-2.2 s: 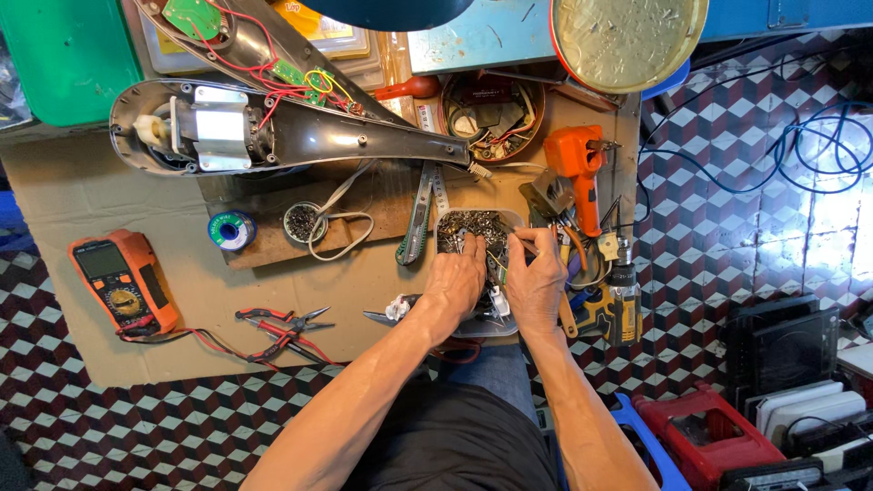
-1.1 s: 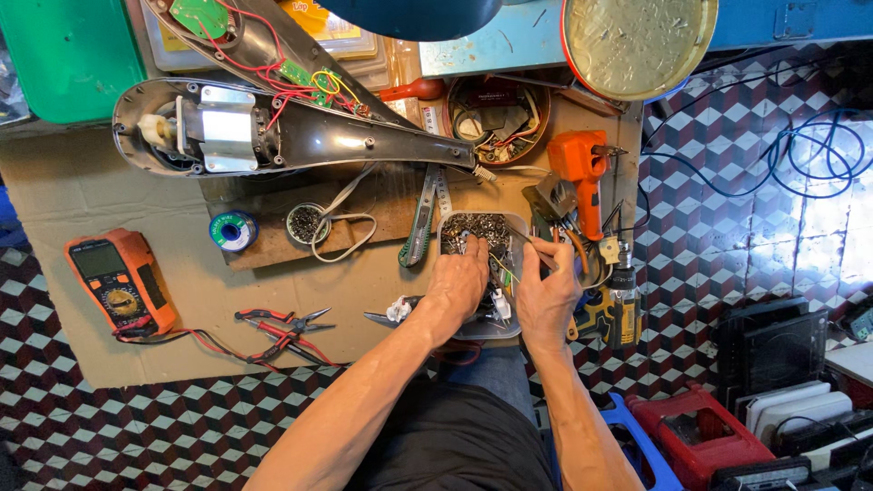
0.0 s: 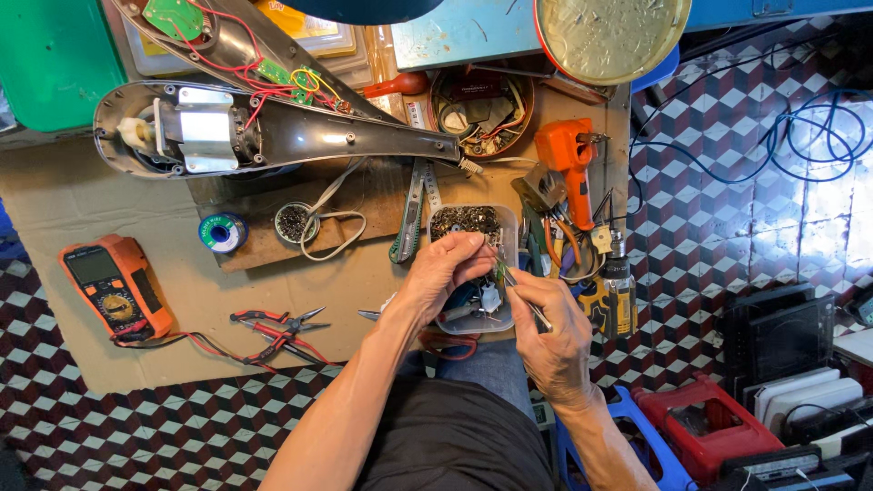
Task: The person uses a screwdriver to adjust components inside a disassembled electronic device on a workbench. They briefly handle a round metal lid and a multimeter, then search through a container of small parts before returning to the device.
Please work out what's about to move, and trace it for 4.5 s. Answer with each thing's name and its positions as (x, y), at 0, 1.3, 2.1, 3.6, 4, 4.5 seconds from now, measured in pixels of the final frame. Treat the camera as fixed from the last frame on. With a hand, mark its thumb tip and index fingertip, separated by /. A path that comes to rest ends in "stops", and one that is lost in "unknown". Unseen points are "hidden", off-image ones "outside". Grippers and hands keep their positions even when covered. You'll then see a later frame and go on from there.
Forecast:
metal tweezers: (525, 300) (548, 287) (506, 244) (510, 219) stops
left hand: (476, 235)/(486, 242) (474, 258)/(474, 248) (485, 278)/(457, 235) (517, 316)/(508, 267) stops
right hand: (510, 293)/(521, 287) (543, 286)/(554, 277) (496, 238)/(496, 227) (499, 217)/(504, 212) (492, 222)/(499, 214) (494, 223)/(499, 216)

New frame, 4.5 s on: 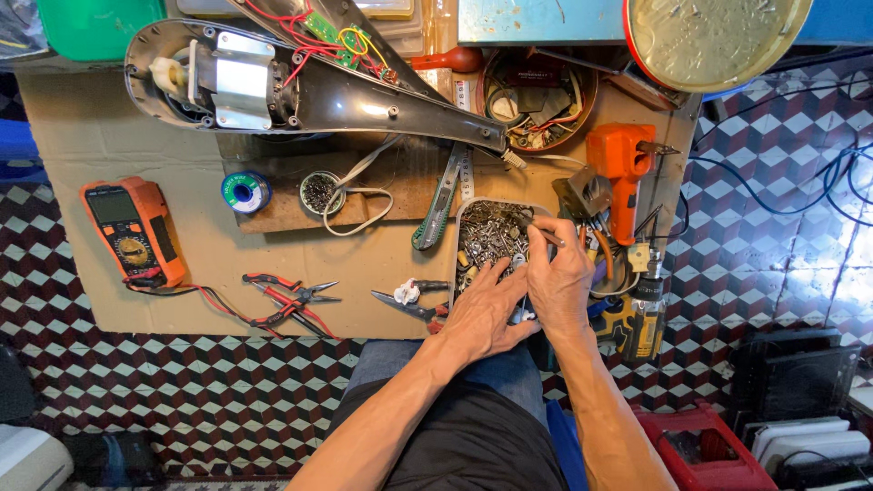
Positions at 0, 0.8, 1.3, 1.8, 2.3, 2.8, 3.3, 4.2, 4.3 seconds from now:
metal tweezers: (544, 233) (545, 227) (515, 236) (532, 237) (527, 227) (530, 223) (538, 227) (526, 225) (523, 223)
right hand: (530, 229)/(537, 222) (534, 224)/(542, 221) (502, 232)/(507, 221) (518, 236)/(527, 225) (513, 224)/(521, 214) (515, 217)/(522, 215) (528, 223)/(537, 220) (515, 227)/(522, 214) (508, 224)/(515, 213)

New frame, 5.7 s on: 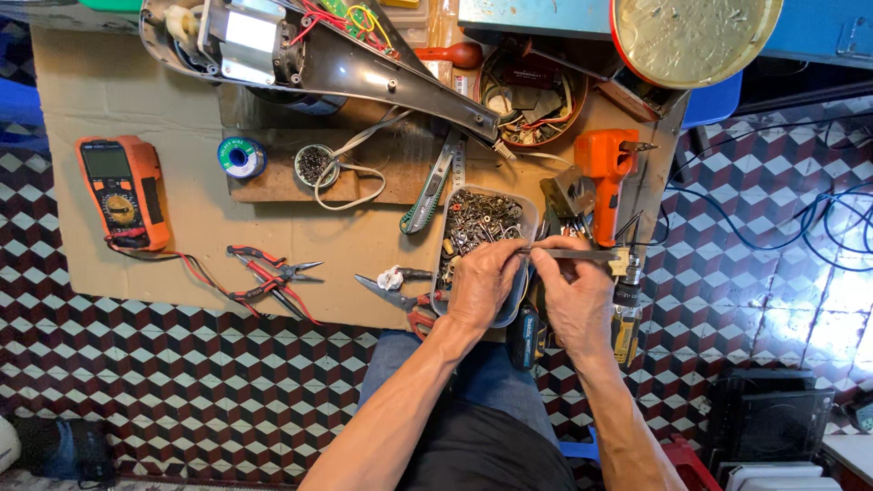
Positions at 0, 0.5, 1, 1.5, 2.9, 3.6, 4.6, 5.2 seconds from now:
metal tweezers: (570, 254) (537, 211) (521, 210) (505, 211) (565, 253) (415, 195) (256, 169) (266, 166)
small screw: (522, 251) hidden hidden hidden hidden hidden (253, 162) (253, 157)
left hand: (519, 257)/(523, 242) (496, 276)/(498, 257) (477, 288)/(474, 265) (480, 282)/(475, 258) (419, 208)/(438, 208) (360, 198)/(379, 208) (232, 168)/(254, 171) (235, 161)/(256, 167)
right hand: (541, 253)/(545, 246) (509, 207)/(513, 201) (495, 203)/(499, 199) (486, 205)/(489, 200) (564, 239)/(542, 242) (399, 231)/(397, 211) (234, 171)/(236, 148) (252, 172)/(262, 151)

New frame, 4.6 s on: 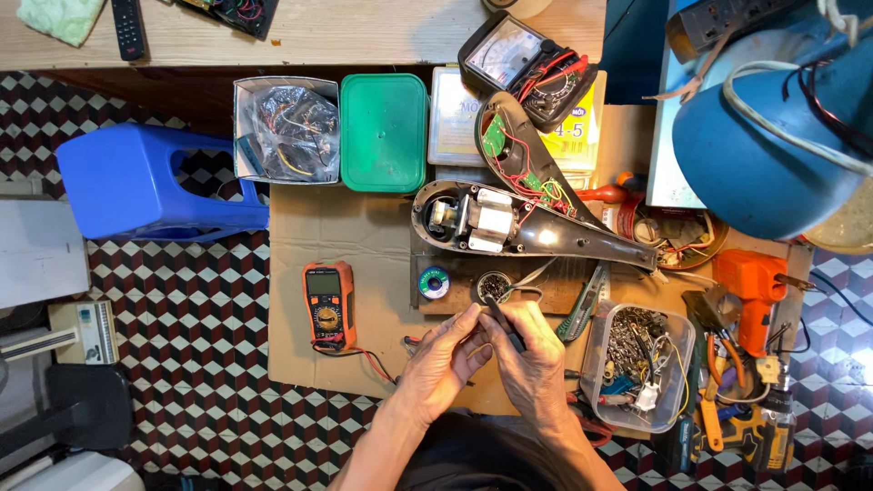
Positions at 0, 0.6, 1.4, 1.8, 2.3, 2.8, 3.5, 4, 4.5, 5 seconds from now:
metal tweezers: (505, 323) (499, 313) (631, 362) stops
black headlamp with white label: outside outside outside outside outside (628, 300) (487, 289) (454, 301) (445, 305) (504, 223)
left hand: (468, 313)/(480, 312) (468, 306)/(478, 307) (488, 299)/(495, 306) (507, 296)/(514, 300) (497, 293)/(517, 294) (489, 286)/(511, 283) (446, 288)/(457, 284) (431, 278)/(436, 275) (422, 278)/(434, 274) (402, 273)/(411, 272)
right hand: (484, 323)/(489, 307) (487, 318)/(495, 301) (712, 344)/(711, 350) outside outside (605, 317)/(654, 282) (475, 310)/(492, 257) (453, 330)/(456, 276) (439, 342)/(444, 280) (479, 237)/(519, 185)

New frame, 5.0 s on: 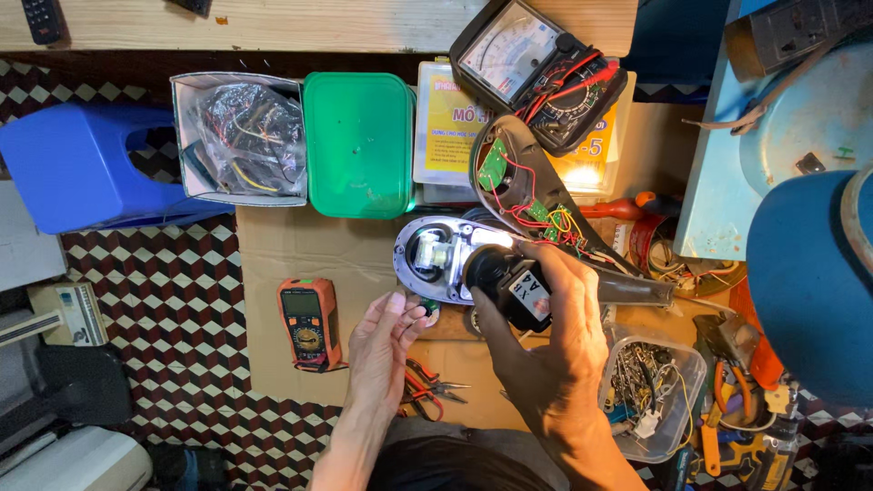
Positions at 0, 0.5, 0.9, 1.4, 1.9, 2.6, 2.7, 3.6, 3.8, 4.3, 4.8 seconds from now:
black headlamp with white label: (511, 286) (492, 265) (489, 257) (546, 337) outside outside outside hidden hidden hidden hidden
left hand: (393, 299)/(403, 294) (379, 289)/(388, 288) (376, 283)/(387, 284) (380, 284)/(388, 279) (423, 318)/(433, 304) (496, 343)/(501, 338) (513, 360)/(520, 349) (541, 380)/(554, 366) (528, 379)/(536, 372) (462, 358)/(467, 354) (436, 364)/(440, 361)
right hand: (480, 297)/(531, 248) (461, 281)/(510, 221) (459, 274)/(504, 211) (512, 338)/(571, 292) (688, 455)/(769, 442) outside outside (704, 443)/(713, 428) (752, 475)/(752, 464) (746, 447)/(746, 444) (810, 400)/(809, 395)

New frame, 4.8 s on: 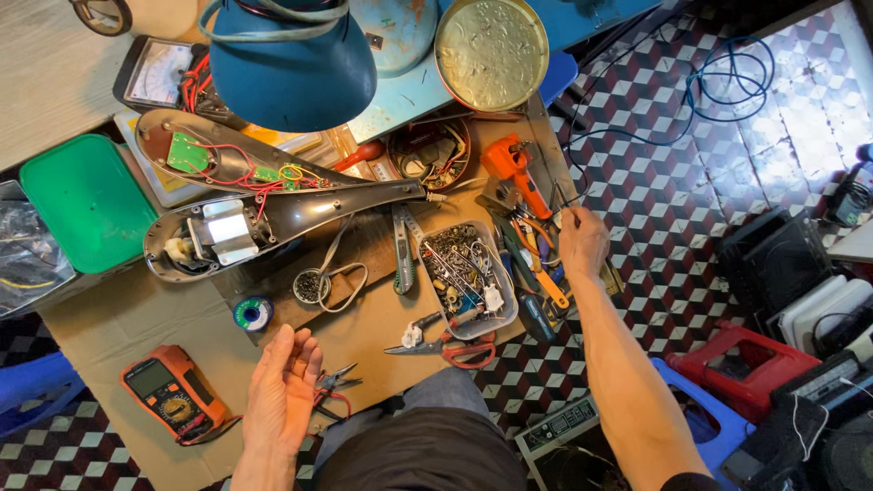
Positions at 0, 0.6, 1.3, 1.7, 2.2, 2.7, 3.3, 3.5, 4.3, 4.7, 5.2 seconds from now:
purple-handled screwdriver: (543, 245) (543, 245) (391, 311) (376, 308) (395, 344) (386, 346) (369, 302) (380, 291) (272, 210) (237, 203) (234, 207)
small screw: hidden hidden hidden (258, 291) (272, 287) (282, 267) (250, 260) (242, 256) hidden hidden hidden
left hand: (281, 335)/(290, 334) (323, 335)/(334, 327) (278, 272)/(297, 263) (238, 291)/(261, 281) (256, 290)/(279, 279) (281, 285)/(297, 265) (251, 268)/(271, 254) (242, 268)/(263, 250) (187, 267)/(212, 247) (198, 252)/(196, 232) (212, 255)/(201, 233)
right hand: (562, 199)/(566, 199) (585, 208)/(581, 217) (374, 324)/(369, 308) (349, 318)/(340, 301) (351, 330)/(339, 325) (342, 325)/(332, 323) (355, 306)/(351, 287) (381, 305)/(378, 284) (259, 222)/(268, 183) (208, 210)/(209, 171) (206, 210)/(204, 176)

